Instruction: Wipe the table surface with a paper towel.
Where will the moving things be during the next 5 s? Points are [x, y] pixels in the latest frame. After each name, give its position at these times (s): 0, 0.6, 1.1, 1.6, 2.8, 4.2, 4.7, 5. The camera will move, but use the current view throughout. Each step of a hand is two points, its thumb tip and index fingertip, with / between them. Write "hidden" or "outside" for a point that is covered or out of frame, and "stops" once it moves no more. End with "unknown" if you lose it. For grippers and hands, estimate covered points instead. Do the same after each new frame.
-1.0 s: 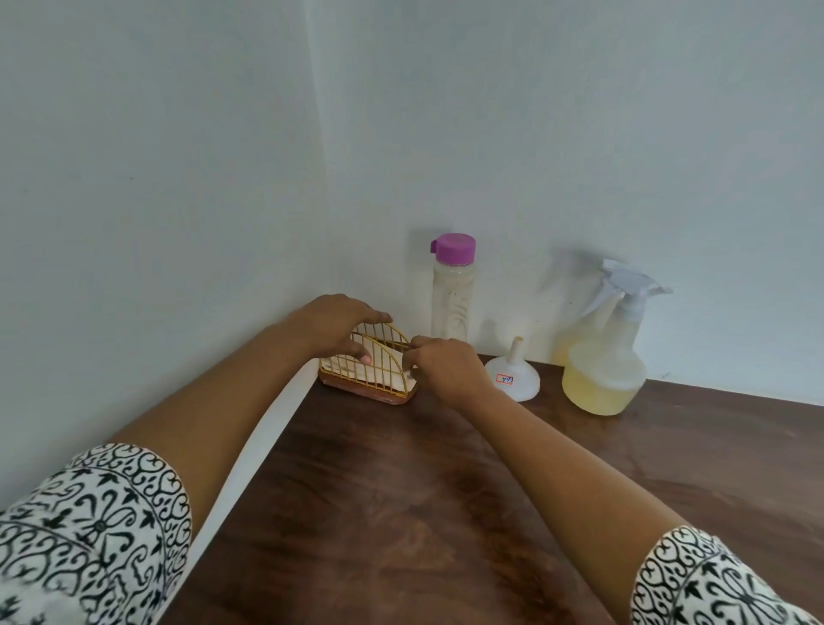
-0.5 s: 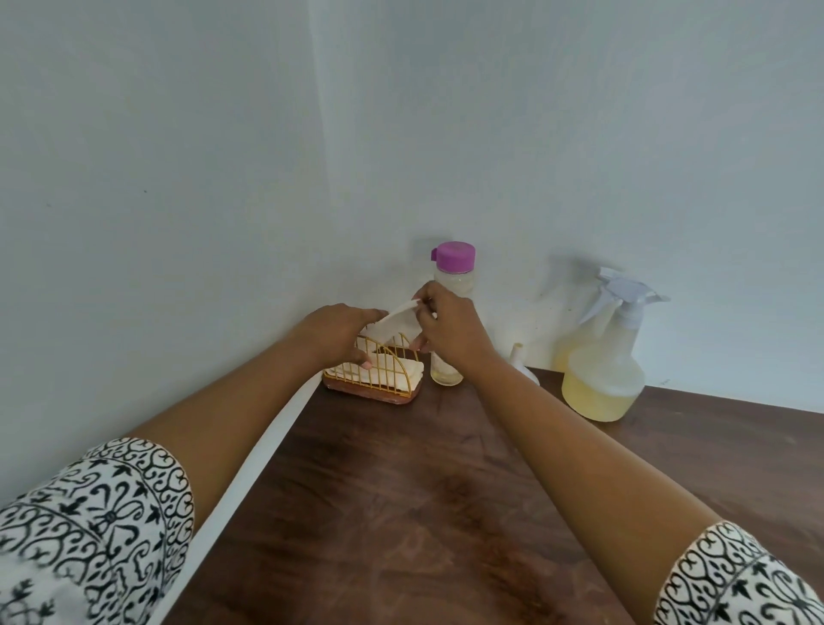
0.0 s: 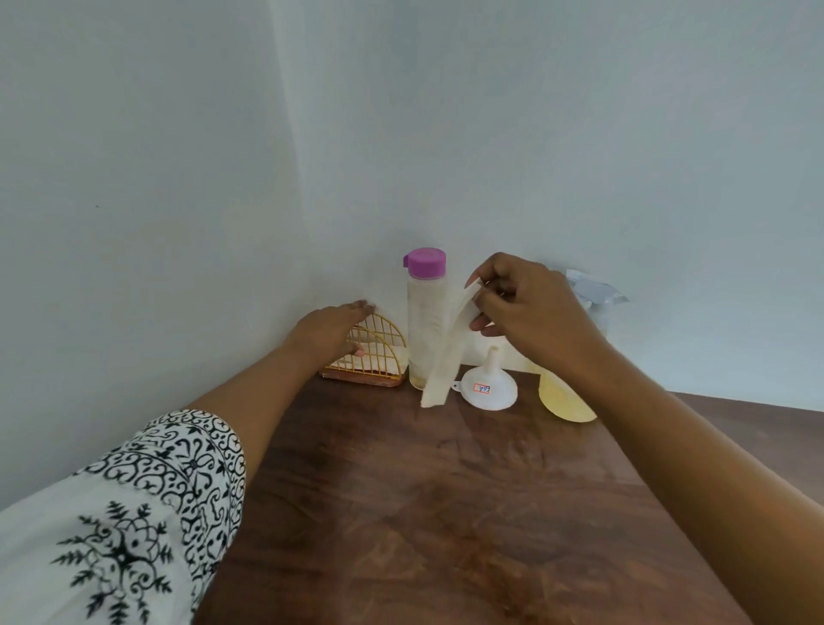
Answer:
folded white paper towel: [449, 344] outside outside outside outside outside [606, 564] [572, 510]
left hand: [357, 350]/[370, 301] outside outside outside/[298, 616] outside/[301, 622] outside/[304, 612] [346, 565]/[347, 516] [346, 567]/[342, 515]
right hand: [486, 291]/[468, 291] outside outside outside outside outside/[470, 601] [534, 596]/[590, 540] [521, 529]/[568, 486]

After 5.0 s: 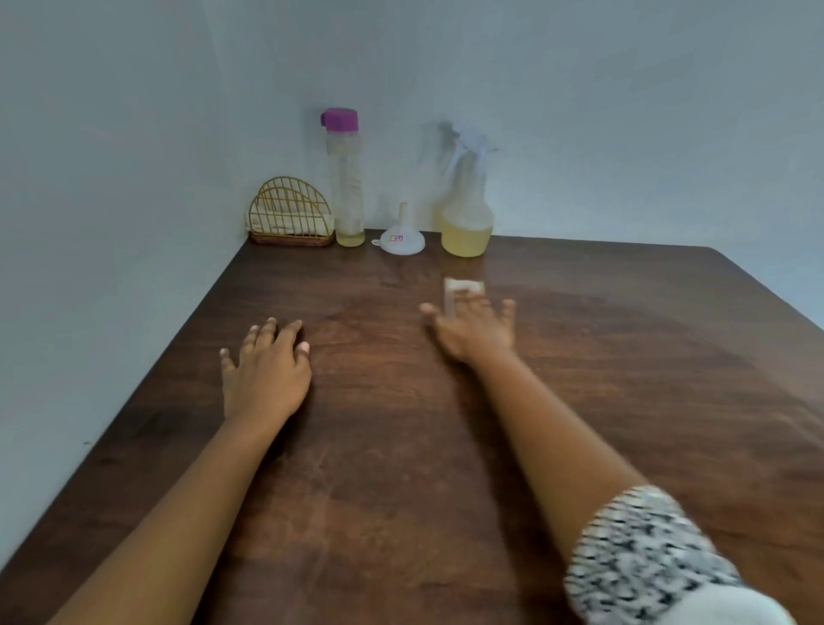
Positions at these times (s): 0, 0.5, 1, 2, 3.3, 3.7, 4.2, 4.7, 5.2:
folded white paper towel: [461, 292] [338, 300] [417, 339] outside [701, 366] [751, 533] [725, 421] outside outside
left hand: [301, 340]/[292, 315] [246, 332]/[237, 303] [244, 335]/[252, 318] [401, 383]/[388, 346] [445, 372]/[422, 344] [447, 385]/[423, 356] [591, 414]/[572, 377] [707, 483]/[664, 432] outside
right hand: [426, 303]/[460, 285] [300, 326]/[335, 298] [368, 369]/[411, 333] [798, 510]/outside [663, 380]/[686, 359] [783, 570]/[738, 548] [767, 456]/[714, 429] outside outside

